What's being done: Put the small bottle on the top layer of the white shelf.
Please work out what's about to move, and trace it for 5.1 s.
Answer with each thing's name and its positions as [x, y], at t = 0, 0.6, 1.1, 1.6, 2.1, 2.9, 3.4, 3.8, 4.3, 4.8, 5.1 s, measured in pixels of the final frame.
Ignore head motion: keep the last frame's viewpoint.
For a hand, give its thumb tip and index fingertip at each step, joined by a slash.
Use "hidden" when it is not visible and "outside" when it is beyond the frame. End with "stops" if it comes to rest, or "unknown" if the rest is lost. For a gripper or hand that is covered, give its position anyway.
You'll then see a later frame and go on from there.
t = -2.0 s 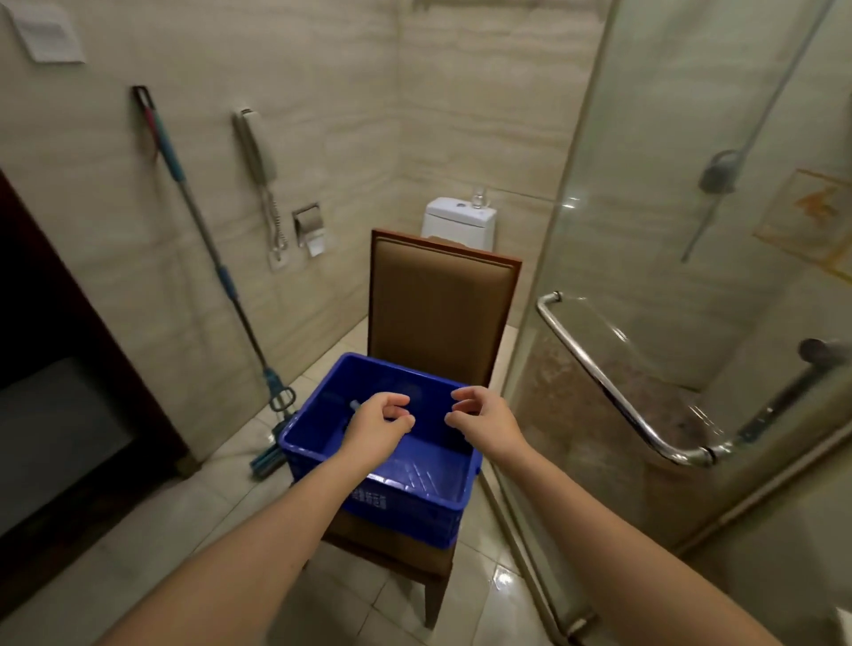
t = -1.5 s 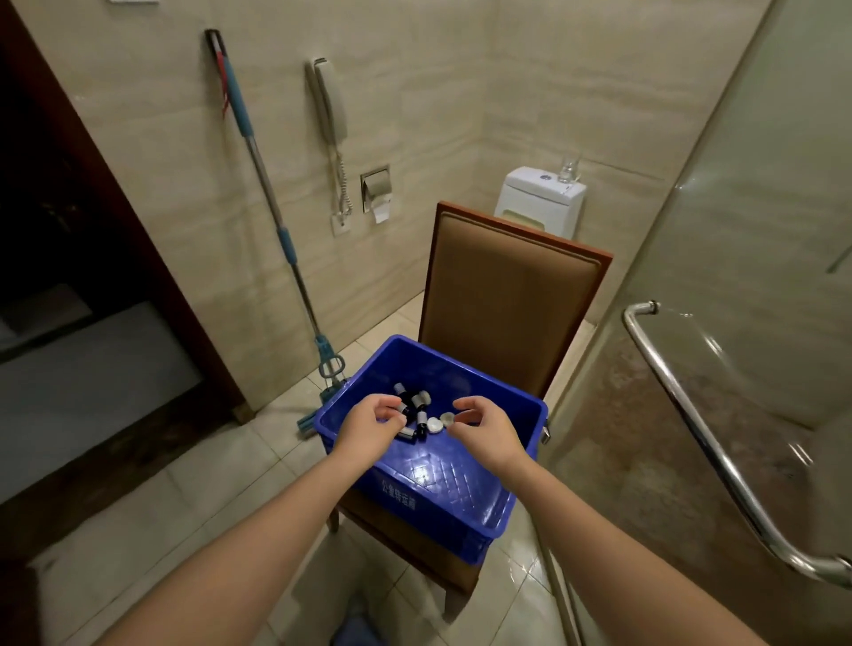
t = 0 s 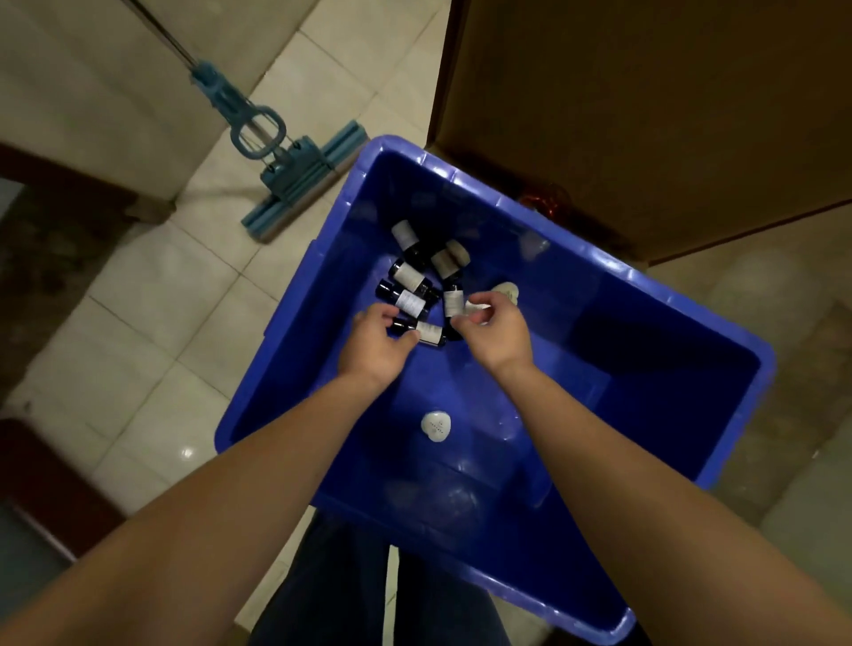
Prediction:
small dark bottle with white label: [403, 300] [402, 294] [391, 303] [381, 312] [391, 328] [544, 427] outside hidden hidden hidden hidden
small dark bottle with white label: [407, 240] [407, 240] [407, 240] [400, 250] [447, 304] [609, 578] outside hidden hidden hidden hidden
left hand: [415, 332]/[396, 313] [421, 298]/[382, 277] [403, 317]/[385, 289] [386, 324]/[382, 306] [399, 332]/[391, 317] [572, 429]/[564, 391] outside unknown
right hand: [457, 314]/[467, 300] [435, 264]/[437, 252] [414, 248]/[419, 240] [400, 259]/[421, 270] [450, 316]/[453, 312] [693, 545]/[672, 620] unknown

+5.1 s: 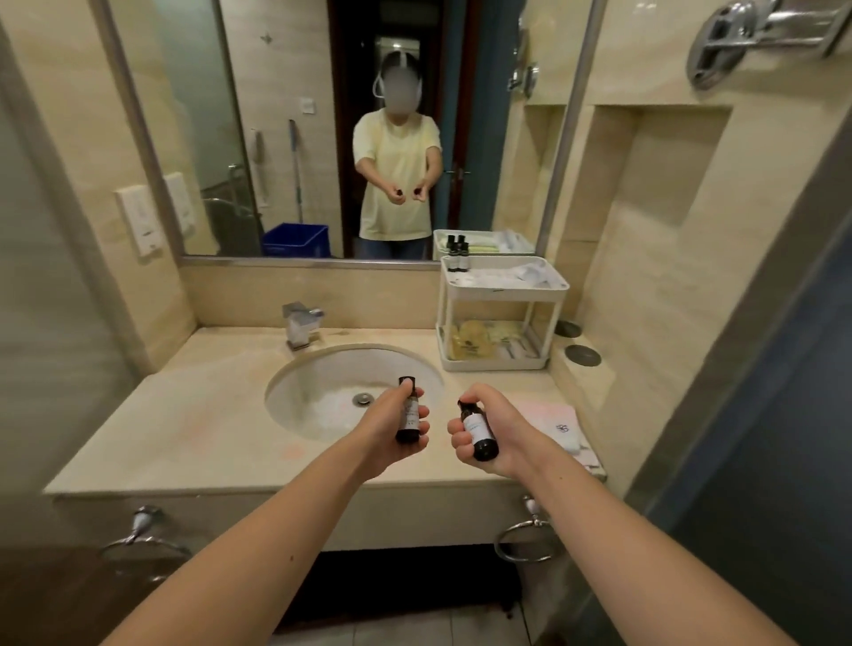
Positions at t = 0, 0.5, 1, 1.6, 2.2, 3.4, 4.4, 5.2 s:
small dark bottle with white label: [407, 412] [442, 328] [465, 275] [482, 233] [476, 246] [472, 259] [472, 259] hidden
small dark bottle with white label: [478, 430] [489, 325] [500, 266] [506, 220] [494, 232] [494, 223] [481, 244] hidden
left hand: [411, 384]/[422, 397] [449, 303]/[456, 315] [474, 252]/[475, 264] [489, 217]/[488, 219] [481, 235]/[482, 228] [467, 240]/[460, 225] [253, 374]/[231, 366] outside
right hand: [456, 404]/[463, 417] [484, 313]/[475, 323] [487, 253]/[488, 264] [498, 216]/[501, 219] [487, 236]/[489, 236] [482, 241]/[488, 228] [286, 364]/[275, 341] outside

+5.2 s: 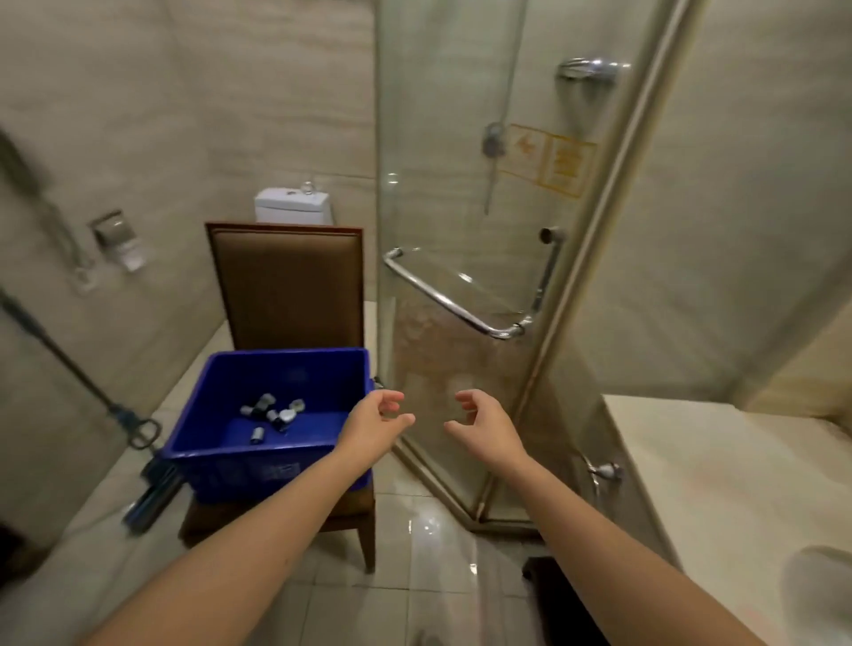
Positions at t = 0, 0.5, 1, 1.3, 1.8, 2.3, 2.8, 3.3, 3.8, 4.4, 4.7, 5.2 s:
small dark bottle with white label: [257, 434] [257, 434] [257, 434] [257, 434] [257, 434] [257, 434] [259, 435] [259, 426] [267, 396] [290, 346] [313, 341] [376, 359]
small dark bottle with white label: [276, 420] [276, 420] [276, 420] [276, 420] [276, 420] [276, 420] [273, 419] [276, 415] [285, 391] [304, 353] [336, 352] [394, 379]
left hand: [412, 413]/[403, 394] [322, 383]/[309, 372] [286, 385]/[271, 374] [267, 384]/[255, 378] [244, 402]/[238, 399] [254, 437]/[246, 433] [261, 440]/[247, 443] [261, 425]/[252, 428] [268, 386]/[263, 395] [296, 329]/[302, 335] [323, 323]/[328, 333] [391, 340]/[393, 353]
right hand: [446, 422]/[454, 395] [351, 372]/[348, 348] [318, 368]/[313, 350] [300, 367]/[301, 353] [278, 386]/[288, 379] [273, 410]/[285, 408] [273, 424]/[280, 423] [279, 408]/[282, 406] [282, 375]/[286, 380] [297, 328]/[304, 338] [330, 318]/[327, 336] [403, 357]/[391, 360]

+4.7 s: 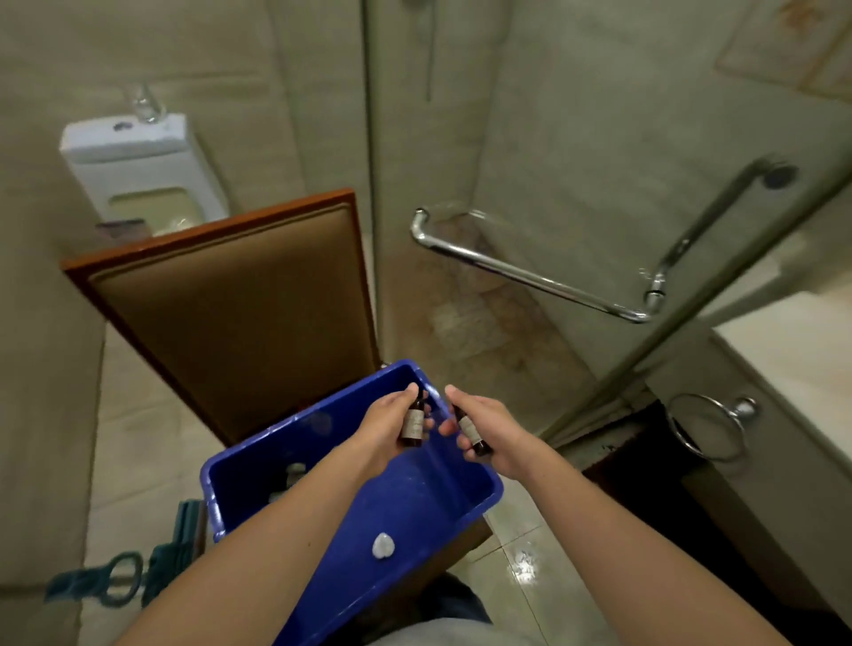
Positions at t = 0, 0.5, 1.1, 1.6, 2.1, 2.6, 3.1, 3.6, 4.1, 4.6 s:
small dark bottle with white label: [413, 420] [557, 431] outside outside outside outside outside outside outside outside
small dark bottle with white label: [471, 430] [620, 463] outside outside outside outside outside outside outside outside
left hand: [416, 388]/[429, 399] [574, 399]/[581, 416] outside outside outside outside outside outside outside outside
right hand: [444, 388]/[445, 412] [630, 432]/[610, 440] outside outside outside outside outside outside outside outside

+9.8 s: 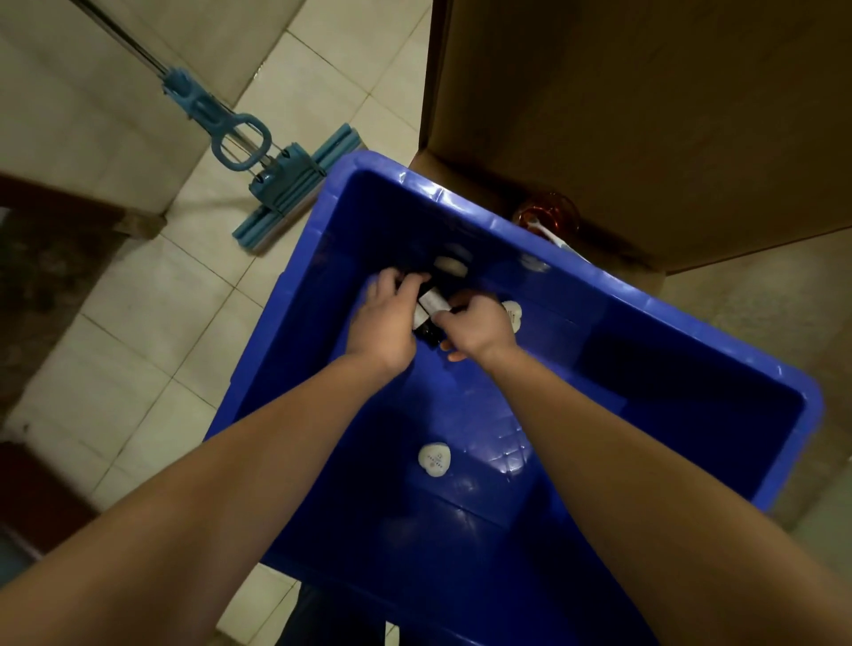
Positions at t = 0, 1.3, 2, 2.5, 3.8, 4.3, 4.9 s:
small dark bottle with white label: hidden [436, 359] [539, 486] outside hidden hidden hidden
small dark bottle with white label: [435, 306] [505, 375] [632, 625] outside hidden hidden hidden
left hand: [399, 326]/[420, 274] [444, 373]/[425, 361] [551, 519]/[556, 462] outside unknown
right hand: [438, 313]/[443, 316] [506, 376]/[501, 405] outside/[603, 642] outside unknown

